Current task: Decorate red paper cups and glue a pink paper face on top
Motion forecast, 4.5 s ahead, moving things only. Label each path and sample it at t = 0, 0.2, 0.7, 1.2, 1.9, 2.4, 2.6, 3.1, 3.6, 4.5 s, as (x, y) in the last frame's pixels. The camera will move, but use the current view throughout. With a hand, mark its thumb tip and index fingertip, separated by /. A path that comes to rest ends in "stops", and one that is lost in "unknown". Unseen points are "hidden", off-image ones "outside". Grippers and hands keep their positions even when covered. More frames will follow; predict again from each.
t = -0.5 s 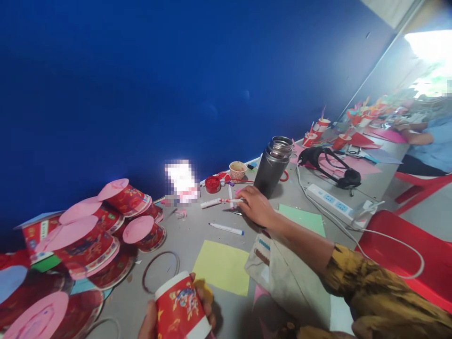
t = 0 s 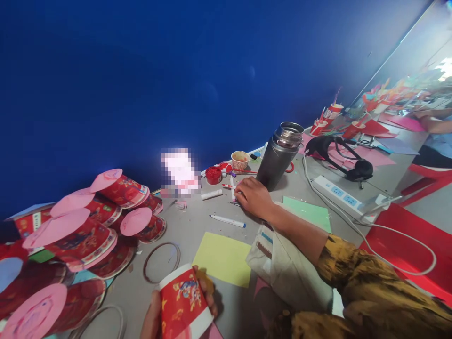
red paper cup with white rim: hidden hidden (186, 289) (180, 290) (183, 303) (183, 306) (183, 309) (184, 311) stops
white marker with red tip: (232, 187) (244, 188) stops
white marker with blue end: (228, 221) (224, 219) (247, 223) (255, 262) (237, 297) (234, 304) (233, 306) (233, 306) (234, 305) (237, 338)
right hand: (234, 197)/(235, 196) (226, 226)/(232, 219) (244, 226)/(243, 223) (259, 265)/(256, 251) (228, 303)/(227, 307) (226, 309)/(225, 318) (224, 310)/(222, 320) (226, 307)/(224, 315) (227, 307)/(225, 317) (227, 337)/outside

